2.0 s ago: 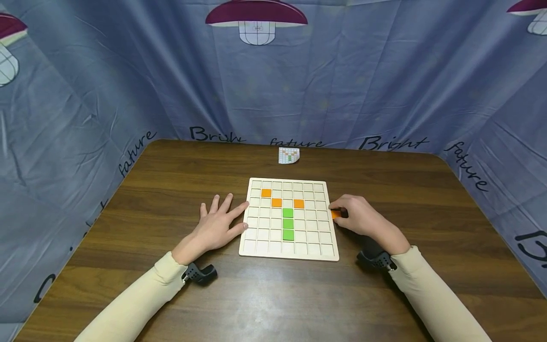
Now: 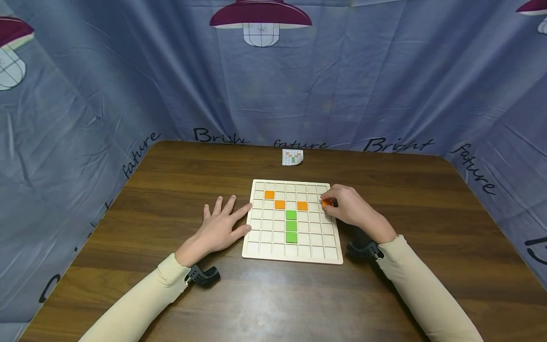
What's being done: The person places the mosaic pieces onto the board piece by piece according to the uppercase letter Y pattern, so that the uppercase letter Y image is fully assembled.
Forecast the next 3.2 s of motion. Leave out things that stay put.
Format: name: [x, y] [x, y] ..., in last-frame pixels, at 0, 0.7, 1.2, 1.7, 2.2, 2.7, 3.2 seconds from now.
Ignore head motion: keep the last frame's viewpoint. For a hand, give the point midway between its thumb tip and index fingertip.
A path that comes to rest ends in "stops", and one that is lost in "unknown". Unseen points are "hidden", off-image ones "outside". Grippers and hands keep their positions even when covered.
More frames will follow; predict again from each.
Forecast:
orange square mosaic tile: [327, 202] [316, 198] [312, 196] [312, 197] [312, 197] [312, 197] hidden
right hand: [328, 204] [318, 199] [316, 196] stops

